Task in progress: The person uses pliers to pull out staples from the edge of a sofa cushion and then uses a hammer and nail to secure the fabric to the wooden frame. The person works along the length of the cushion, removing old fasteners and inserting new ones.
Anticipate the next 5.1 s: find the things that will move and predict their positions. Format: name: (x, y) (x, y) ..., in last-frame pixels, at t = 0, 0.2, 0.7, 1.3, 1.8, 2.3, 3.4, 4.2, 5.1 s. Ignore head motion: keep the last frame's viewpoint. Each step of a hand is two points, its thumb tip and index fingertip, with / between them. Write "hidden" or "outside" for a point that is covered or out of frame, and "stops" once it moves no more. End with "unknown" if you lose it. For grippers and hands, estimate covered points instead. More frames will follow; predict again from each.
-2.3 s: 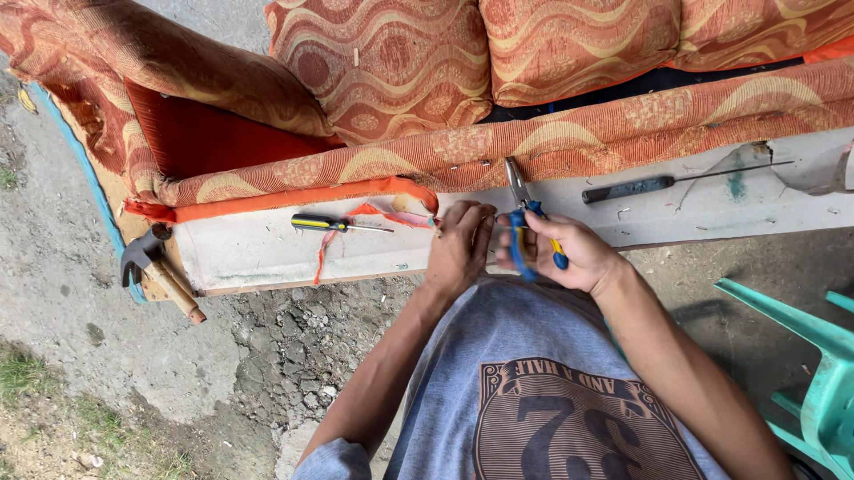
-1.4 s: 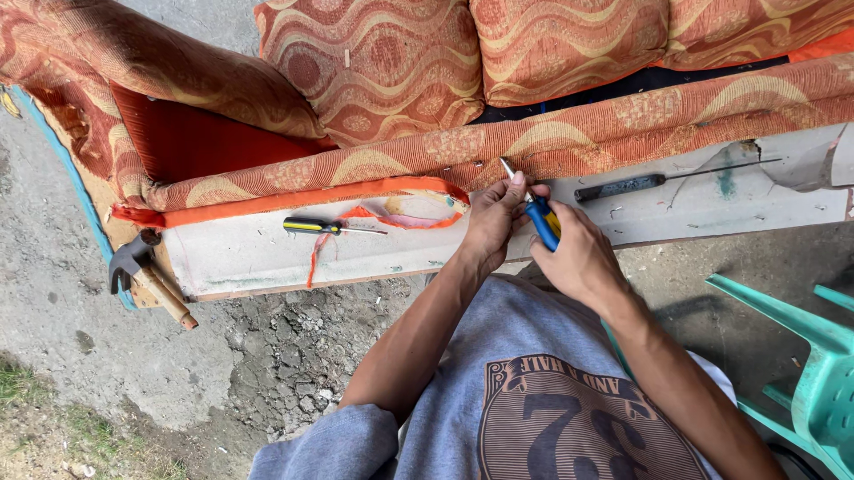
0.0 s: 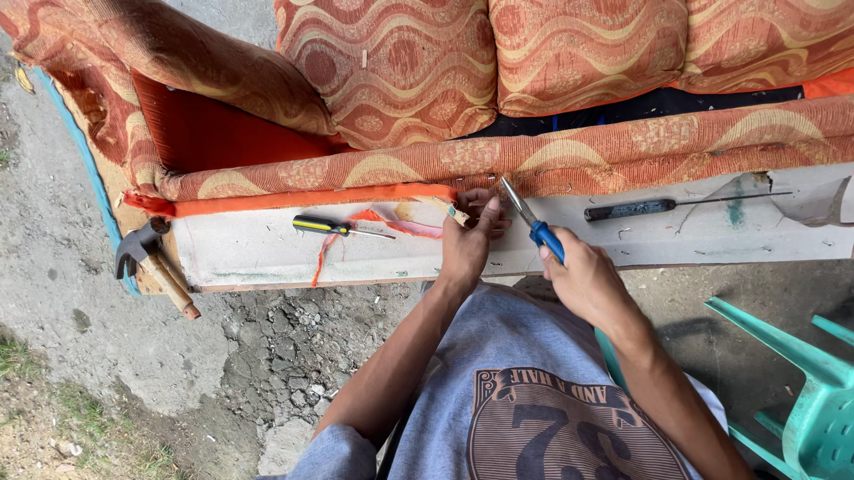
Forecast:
blue and yellow needle-nose pliers: (535, 225) (526, 221) (514, 220) (523, 219) (515, 227) (528, 223) (510, 227) (513, 235) (494, 225)
orange fabric trim strip: (430, 191) (430, 191) (430, 191) (430, 191) (430, 191) (430, 191) (430, 191) (430, 191) (398, 197)
left hand: (494, 203)/(492, 198) (489, 199)/(488, 193) (505, 193)/(520, 195) (510, 186)/(524, 193) (505, 195)/(522, 195) (542, 192)/(539, 203) (503, 215)/(512, 227) (486, 192)/(507, 206) (365, 207)/(394, 193)
right hand: (543, 252)/(545, 243) (535, 240)/(538, 248) (523, 232)/(517, 246) (534, 230)/(542, 213) (543, 234)/(511, 237) (541, 256)/(526, 254) (511, 254)/(515, 249) (527, 268)/(519, 245) (502, 248)/(506, 228)

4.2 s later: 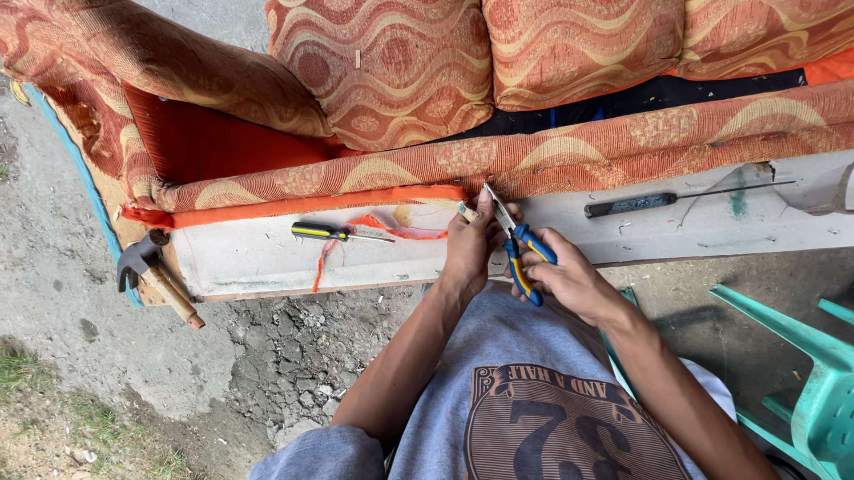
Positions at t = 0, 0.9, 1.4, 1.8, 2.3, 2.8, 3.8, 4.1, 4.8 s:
blue and yellow needle-nose pliers: (514, 233) (494, 224) (494, 224) (495, 220) (504, 220) (507, 217) (492, 223) (497, 226) (495, 256)
orange fabric trim strip: (434, 192) (397, 200) (394, 225) (417, 226) (340, 214) (355, 244) stops
left hand: (485, 192)/(507, 204) (364, 211)/(393, 196) (372, 229)/(408, 215) (426, 246)/(451, 250) (273, 229)/(287, 244) (289, 238)/(278, 228) (472, 198)/(490, 193) (484, 191)/(490, 201) (375, 184)/(392, 182)
right hand: (528, 267)/(520, 243) (503, 247)/(506, 226) (495, 240)/(508, 226) (517, 236)/(513, 221) (536, 236)/(523, 213) (532, 230)/(527, 210) (513, 220)/(488, 234) (520, 230)/(491, 245) (518, 275)/(504, 274)

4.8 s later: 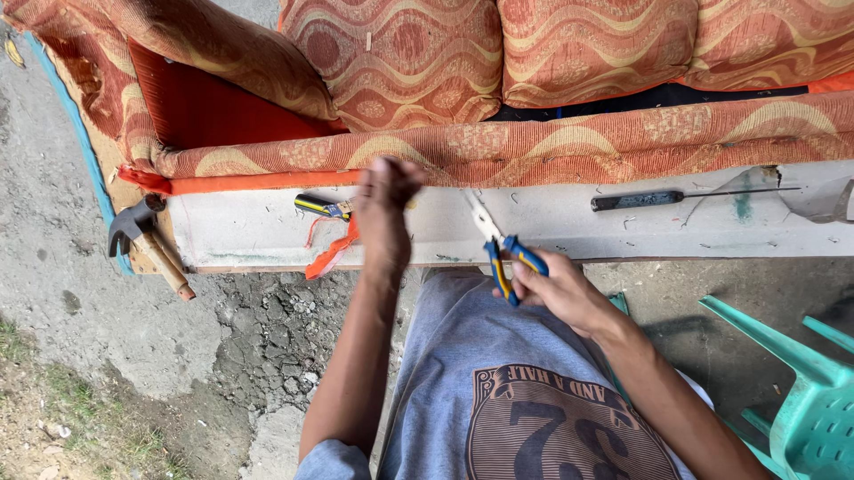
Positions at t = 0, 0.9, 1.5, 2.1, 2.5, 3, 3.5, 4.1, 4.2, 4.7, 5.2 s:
blue and yellow needle-nose pliers: (496, 244) (486, 213) (485, 208) (512, 201) (522, 209) (548, 221) (544, 239) (553, 227) (561, 234) (642, 231) (773, 199)
left hand: (381, 161)/(398, 161) (493, 187)/(495, 208) (488, 188)/(491, 209) (490, 197)/(488, 218) (484, 205)/(478, 204) (494, 173)/(502, 162) (508, 185)/(520, 169) (511, 153)/(499, 148) (511, 171)/(503, 161) (533, 244)/(549, 231) (432, 241)/(427, 221)
right hand: (518, 265)/(503, 263) (506, 236)/(489, 239) (498, 236)/(475, 237) (526, 225)/(548, 206) (531, 229)/(544, 200) (551, 248)/(552, 265) (544, 260)/(540, 281) (547, 250)/(535, 264) (554, 258)/(536, 266) (621, 258)/(612, 242) (727, 234)/(774, 213)

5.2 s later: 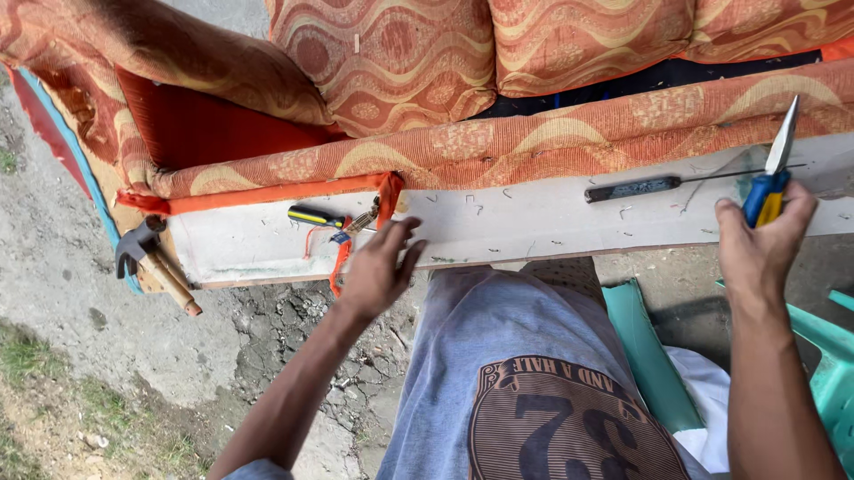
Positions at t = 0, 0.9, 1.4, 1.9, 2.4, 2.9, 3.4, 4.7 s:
blue and yellow needle-nose pliers: (771, 176) (787, 156) stops
claw hammer with wooden handle: (155, 264) (155, 264) (155, 264) (146, 269) (167, 289) (423, 207) (574, 183) (774, 236)
long dark-handled screwdriver: (681, 180) (675, 183) (763, 145) (815, 147) (648, 139) (566, 209) (658, 181) (638, 218)
left hand: (423, 242)/(417, 223) (237, 246)/(249, 249) (192, 249)/(157, 263) (167, 271)/(154, 287) (193, 292)/(204, 299) (471, 231)/(457, 236) (618, 212)/(590, 221) (625, 230)/(639, 205)
right hand: (729, 214)/(777, 189) (665, 202)/(672, 182) (744, 158)/(788, 142) (789, 128)/(838, 122) (610, 132)/(632, 117) (521, 214)/(535, 182) (704, 177)/(638, 152) (809, 175)/(800, 179)

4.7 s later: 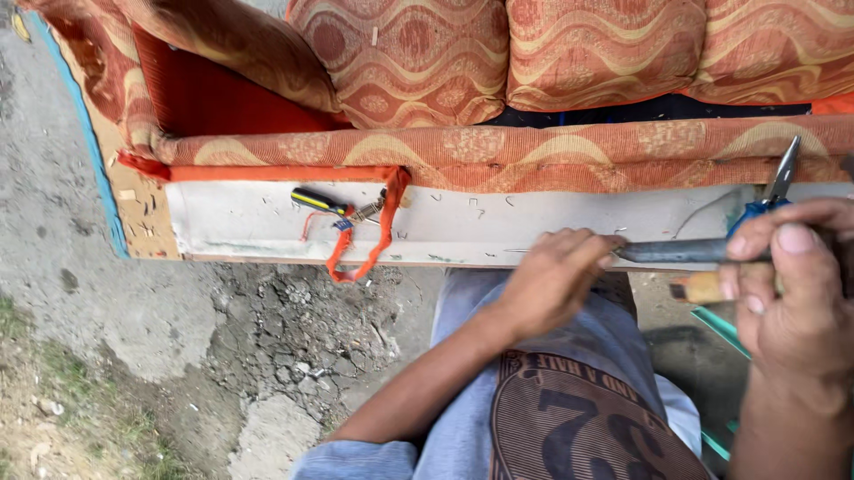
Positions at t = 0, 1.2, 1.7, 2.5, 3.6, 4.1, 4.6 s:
claw hammer with wooden handle: (754, 284) outside outside (812, 264) (757, 241) (755, 205) (790, 52)
long dark-handled screwdriver: (627, 251) (646, 234) (640, 229) (584, 77) (569, 120) (600, 147) (593, 115)
left hand: (612, 260)/(629, 237) (698, 225)/(654, 234) (688, 212)/(647, 229) (628, 52)/(618, 82) (617, 98)/(591, 134) (642, 141)/(616, 146) (639, 82)/(629, 79)
right hand: (794, 230)/(784, 232) (778, 292)/(822, 263) (762, 387)/(802, 320) (778, 276)/(811, 235) (728, 252)/(752, 203) (696, 217)/(764, 169) (717, 89)/(745, 39)

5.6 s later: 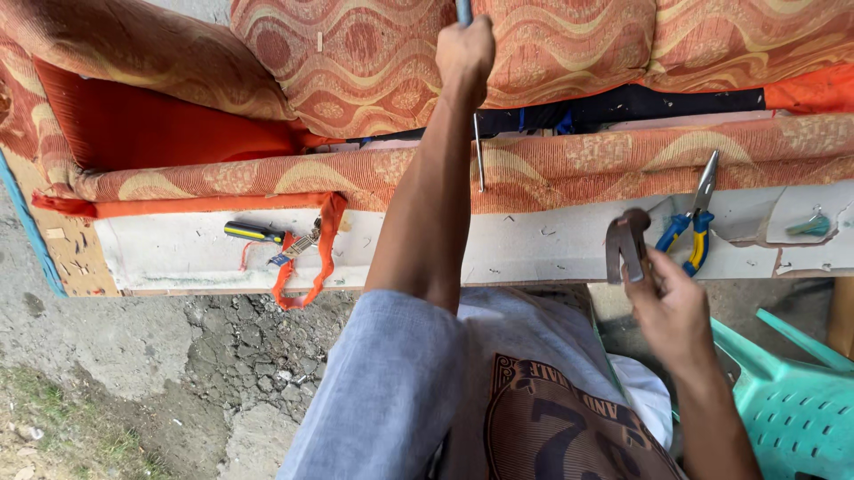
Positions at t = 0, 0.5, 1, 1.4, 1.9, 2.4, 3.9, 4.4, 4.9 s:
claw hammer with wooden handle: (638, 260) (645, 275) (710, 229) (716, 234) outside outside outside outside outside
long dark-handled screwdriver: (470, 67) (461, 74) (423, 90) (521, 87) (773, 112) (755, 129) (739, 89) (681, 77) (642, 69)
left hand: (489, 18)/(491, 39) (480, 8)/(465, 34) (464, 37)/(424, 77) (561, 17)/(534, 84) (849, 71)/(778, 127) (820, 87)/(765, 136) (791, 51)/(755, 78) unknown
right hand: (626, 273)/(625, 252) (635, 281)/(630, 269) (682, 231)/(710, 227) (684, 235)/(728, 221) outside outside outside outside outside

